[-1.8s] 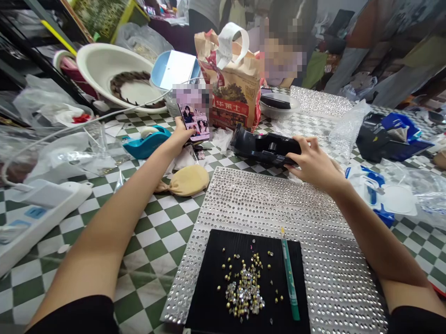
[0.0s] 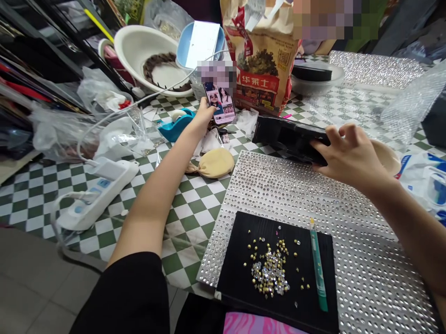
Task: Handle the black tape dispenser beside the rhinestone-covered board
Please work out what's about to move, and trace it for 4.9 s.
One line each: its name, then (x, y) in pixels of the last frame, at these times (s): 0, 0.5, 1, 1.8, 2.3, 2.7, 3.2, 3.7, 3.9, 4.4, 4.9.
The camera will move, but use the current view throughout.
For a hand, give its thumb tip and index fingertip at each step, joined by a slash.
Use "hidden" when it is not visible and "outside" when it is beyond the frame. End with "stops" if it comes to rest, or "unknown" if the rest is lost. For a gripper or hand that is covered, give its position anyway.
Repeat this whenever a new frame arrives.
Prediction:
right hand: (313, 160)/(312, 147) (313, 161)/(316, 146) (313, 160)/(316, 147) (313, 160)/(313, 146) (313, 162)/(311, 147) (313, 162)/(310, 145) (313, 163)/(310, 144) (314, 161)/(308, 142) (315, 160)/(311, 139) (315, 157)/(315, 136) (316, 156)/(313, 133)

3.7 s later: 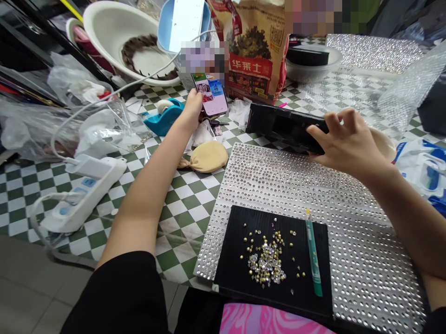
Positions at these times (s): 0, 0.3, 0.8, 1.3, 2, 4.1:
right hand: (309, 152)/(304, 133) (311, 151)/(306, 129) (310, 148)/(311, 126) (311, 147)/(308, 123) (310, 143)/(297, 120) (310, 144)/(315, 122)

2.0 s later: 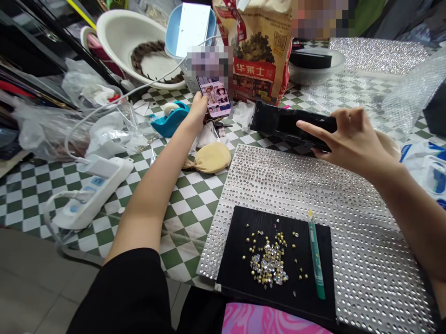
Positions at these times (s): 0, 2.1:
left hand: (210, 98)/(209, 95) (196, 81)/(211, 87)
right hand: (313, 145)/(300, 122) (313, 145)/(318, 123)

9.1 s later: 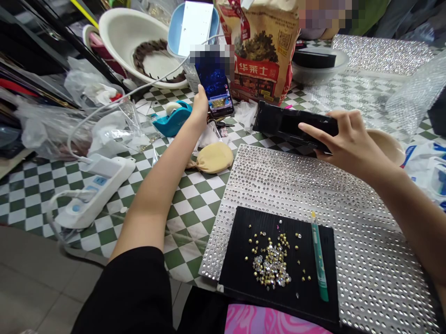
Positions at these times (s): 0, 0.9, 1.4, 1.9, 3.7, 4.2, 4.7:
left hand: (197, 82)/(216, 87) (198, 83)/(215, 86) (201, 82)/(215, 86) (205, 77)/(218, 86) (212, 95)/(215, 93) (205, 79)/(218, 88) (199, 86)/(200, 68)
right hand: (314, 145)/(302, 125) (315, 145)/(312, 125) (314, 147)/(322, 135) (316, 146)/(320, 133) (315, 147)/(310, 135) stops

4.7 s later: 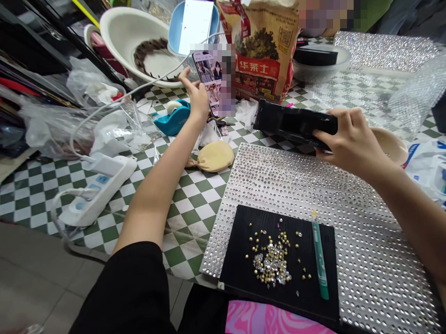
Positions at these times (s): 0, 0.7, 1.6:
left hand: (200, 84)/(201, 67) (225, 85)/(227, 57) (278, 142)/(316, 121)

